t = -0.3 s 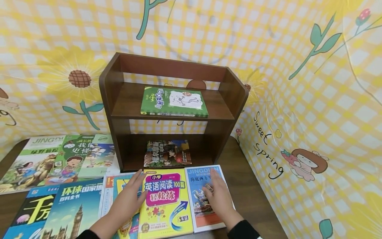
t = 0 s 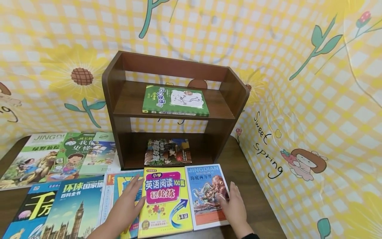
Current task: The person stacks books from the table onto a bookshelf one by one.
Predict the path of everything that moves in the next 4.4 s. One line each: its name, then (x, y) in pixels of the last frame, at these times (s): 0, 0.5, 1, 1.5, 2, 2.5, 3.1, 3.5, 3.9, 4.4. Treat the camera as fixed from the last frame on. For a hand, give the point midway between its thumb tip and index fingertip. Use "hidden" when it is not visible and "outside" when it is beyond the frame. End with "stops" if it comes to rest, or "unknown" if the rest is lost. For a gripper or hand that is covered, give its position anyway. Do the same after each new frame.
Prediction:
blue book with octopus cover: (208, 195) (208, 195) (208, 195) (208, 195) (210, 194) (212, 194) (212, 192) (215, 192) (215, 196) (202, 202)
left hand: (141, 188) (142, 194) (144, 196) (144, 199) (154, 203) (173, 206) (174, 203) (169, 196) (166, 187) (163, 186)
right hand: (218, 188) (222, 203) (218, 205) (218, 207) (218, 208) (222, 202) (223, 198) (228, 197) (231, 197) (222, 196)

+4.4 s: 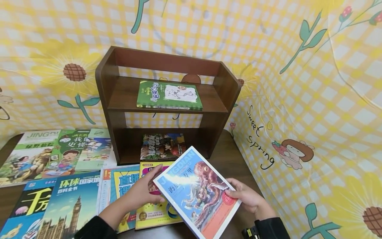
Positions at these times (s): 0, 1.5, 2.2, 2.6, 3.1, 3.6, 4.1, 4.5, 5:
blue book with octopus cover: (196, 193) (179, 190) (174, 179) (165, 168) (163, 167) (163, 167) (164, 159) (164, 139) (163, 116)
left hand: (159, 179) (143, 187) (138, 184) (130, 180) (126, 179) (125, 181) (124, 174) (122, 155) (125, 128)
right hand: (217, 187) (198, 170) (198, 161) (193, 165) (187, 172) (191, 177) (194, 170) (194, 152) (188, 130)

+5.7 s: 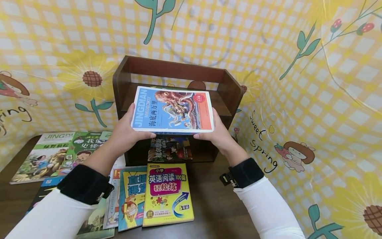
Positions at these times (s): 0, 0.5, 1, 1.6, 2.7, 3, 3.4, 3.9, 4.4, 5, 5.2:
blue book with octopus cover: (173, 110) (173, 109) (174, 107) (174, 105) (175, 102) stops
left hand: (140, 116) (143, 114) (145, 113) (147, 111) (147, 109) stops
right hand: (194, 119) (193, 117) (192, 117) (192, 114) (191, 111) (191, 110) stops

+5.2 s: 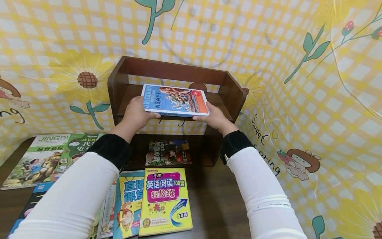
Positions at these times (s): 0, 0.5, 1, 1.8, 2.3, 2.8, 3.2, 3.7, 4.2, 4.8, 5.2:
left hand: (148, 107) (148, 106) (147, 106) (147, 104) (133, 107) (116, 141) (116, 166) (126, 186) (137, 198) (143, 201) (144, 203)
right hand: (194, 108) (193, 108) (193, 107) (194, 108) (204, 110) (205, 143) (198, 169) (194, 185) (192, 195) (190, 201) (192, 202)

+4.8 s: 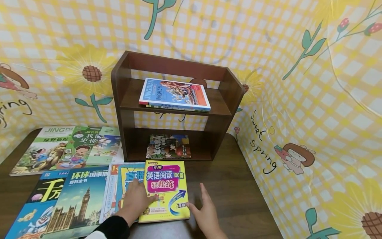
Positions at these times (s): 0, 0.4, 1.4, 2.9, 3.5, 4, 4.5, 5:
yellow and pink English reading book: (165, 189) (164, 189) (163, 191) (166, 187) (164, 185) (163, 186) (165, 188) (168, 197)
left hand: (144, 191) (144, 192) (140, 189) (146, 184) (144, 184) (144, 186) (140, 179) (127, 171)
right hand: (188, 191) (190, 192) (194, 195) (182, 191) (178, 189) (179, 185) (179, 181) (182, 189)

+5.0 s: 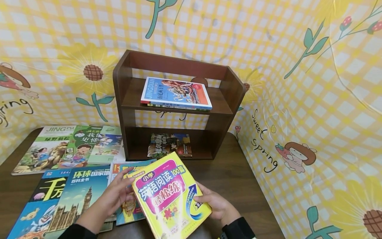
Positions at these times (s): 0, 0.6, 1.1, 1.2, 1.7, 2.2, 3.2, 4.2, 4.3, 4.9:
yellow and pink English reading book: (170, 196) (170, 200) (171, 200) (171, 201) (171, 199) (169, 184) (162, 168) (161, 163) (161, 163) (164, 161)
left hand: (129, 170) (139, 177) (141, 181) (141, 181) (140, 186) (137, 179) (133, 172) (133, 167) (135, 166) (138, 168)
right hand: (184, 188) (184, 188) (184, 186) (184, 186) (185, 183) (196, 167) (189, 166) (178, 169) (179, 169) (179, 166)

